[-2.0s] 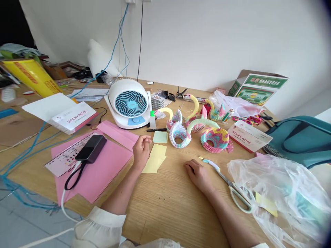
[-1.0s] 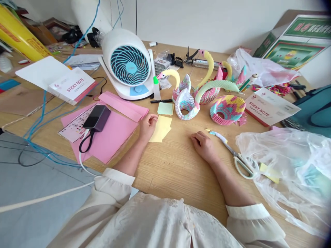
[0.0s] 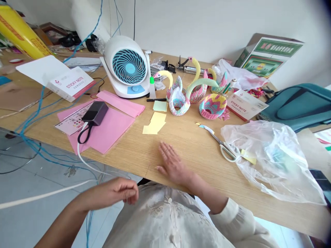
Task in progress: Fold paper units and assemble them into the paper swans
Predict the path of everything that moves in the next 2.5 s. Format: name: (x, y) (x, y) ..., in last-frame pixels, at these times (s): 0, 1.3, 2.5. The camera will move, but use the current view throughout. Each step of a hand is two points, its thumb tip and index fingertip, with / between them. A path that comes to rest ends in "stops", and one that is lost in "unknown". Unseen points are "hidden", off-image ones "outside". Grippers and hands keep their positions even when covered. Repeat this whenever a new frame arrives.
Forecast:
left hand: (138, 192)/(138, 202) (147, 172)/(159, 185) (143, 174)/(155, 183)
right hand: (161, 164)/(163, 144) (165, 168)/(164, 149) (144, 183)/(136, 163)

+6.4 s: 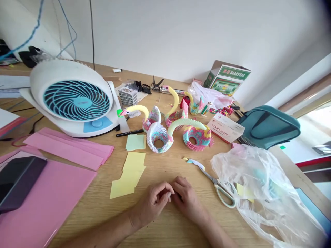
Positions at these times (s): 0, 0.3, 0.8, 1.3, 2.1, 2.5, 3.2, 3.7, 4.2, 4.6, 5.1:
left hand: (169, 194)/(173, 196) (172, 194)/(174, 197) (172, 194)/(173, 199) (172, 194)/(174, 200) (171, 196)/(174, 200) (171, 197)/(174, 201) (152, 144)/(148, 132) (151, 133)/(155, 125) (150, 131)/(154, 125) (157, 143)/(159, 141) (161, 144)/(161, 144)
right hand: (173, 190)/(172, 197) (172, 191)/(173, 198) (173, 192)/(173, 199) (173, 192)/(173, 198) (172, 191)/(173, 199) (171, 191)/(173, 199) (172, 142)/(172, 135) (177, 144)/(175, 142) (172, 135)/(171, 129) (174, 138)/(174, 124) (164, 136)/(152, 128)

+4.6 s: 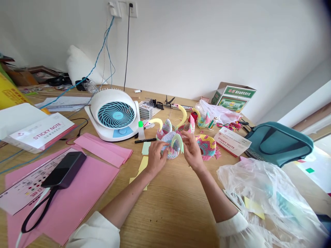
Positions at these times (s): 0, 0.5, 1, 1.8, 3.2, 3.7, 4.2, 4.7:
left hand: (168, 148)/(169, 146) (171, 150)/(171, 150) (172, 151)/(171, 148) (172, 154)/(171, 150) (171, 151)/(172, 149) (173, 150)/(172, 142) (173, 146)/(175, 144) (173, 143)/(176, 137)
right hand: (181, 143)/(181, 133) (174, 141)/(165, 135) (175, 142)/(168, 132) (171, 148)/(171, 144) (171, 145)/(170, 144) (172, 142)/(170, 138) (172, 142)/(169, 139) (173, 142)/(168, 137)

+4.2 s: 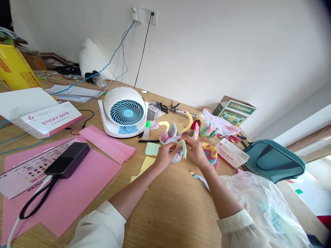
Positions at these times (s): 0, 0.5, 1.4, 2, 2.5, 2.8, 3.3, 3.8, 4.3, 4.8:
left hand: (179, 149)/(181, 147) (181, 146)/(183, 141) (175, 157)/(176, 149) (175, 157)/(175, 148) (177, 155)/(177, 145) (180, 145)/(186, 141) (181, 144)/(187, 142) (182, 144)/(189, 137) (182, 142)/(188, 139) (181, 142)/(188, 136)
right hand: (180, 145)/(177, 143) (182, 146)/(178, 140) (177, 152)/(176, 148) (176, 150)/(177, 146) (182, 149)/(184, 137) (186, 149)/(181, 141) stops

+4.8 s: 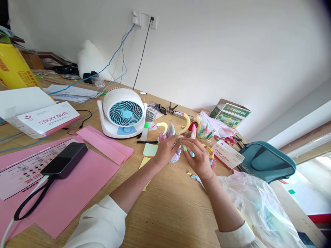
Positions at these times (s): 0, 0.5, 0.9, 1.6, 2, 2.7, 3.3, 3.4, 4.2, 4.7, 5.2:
white and blue paper swan with green neck: (175, 152) (175, 153) (175, 153) (176, 153) (175, 152) (173, 150) (173, 146) (173, 145) (178, 148) stops
left hand: (179, 142)/(185, 137) (181, 143)/(186, 135) (182, 143)/(187, 137) (181, 144)/(184, 137) (181, 143)/(186, 139) (167, 159)/(171, 149) (176, 158)/(175, 154) (178, 158)/(176, 154) (192, 133)/(191, 145) (192, 133)/(190, 143) (198, 129)/(192, 142)
right hand: (185, 149)/(180, 142) (185, 150)/(181, 143) (186, 150)/(181, 143) (185, 149)/(180, 142) (185, 149)/(181, 142) (188, 173)/(186, 167) (182, 186)/(177, 181) (182, 186)/(178, 182) (201, 136)/(197, 134) (200, 133)/(195, 134) (200, 136)/(196, 136)

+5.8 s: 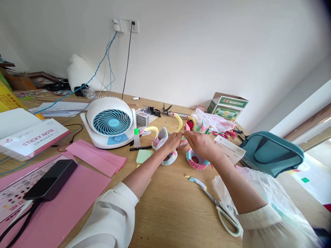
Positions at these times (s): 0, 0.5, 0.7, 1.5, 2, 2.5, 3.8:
right hand: (186, 137)/(184, 136) (188, 136)/(183, 134) (188, 138)/(184, 135) (188, 140)/(185, 136) (187, 141)/(178, 137) (188, 141)/(180, 131) (191, 137)/(189, 135)

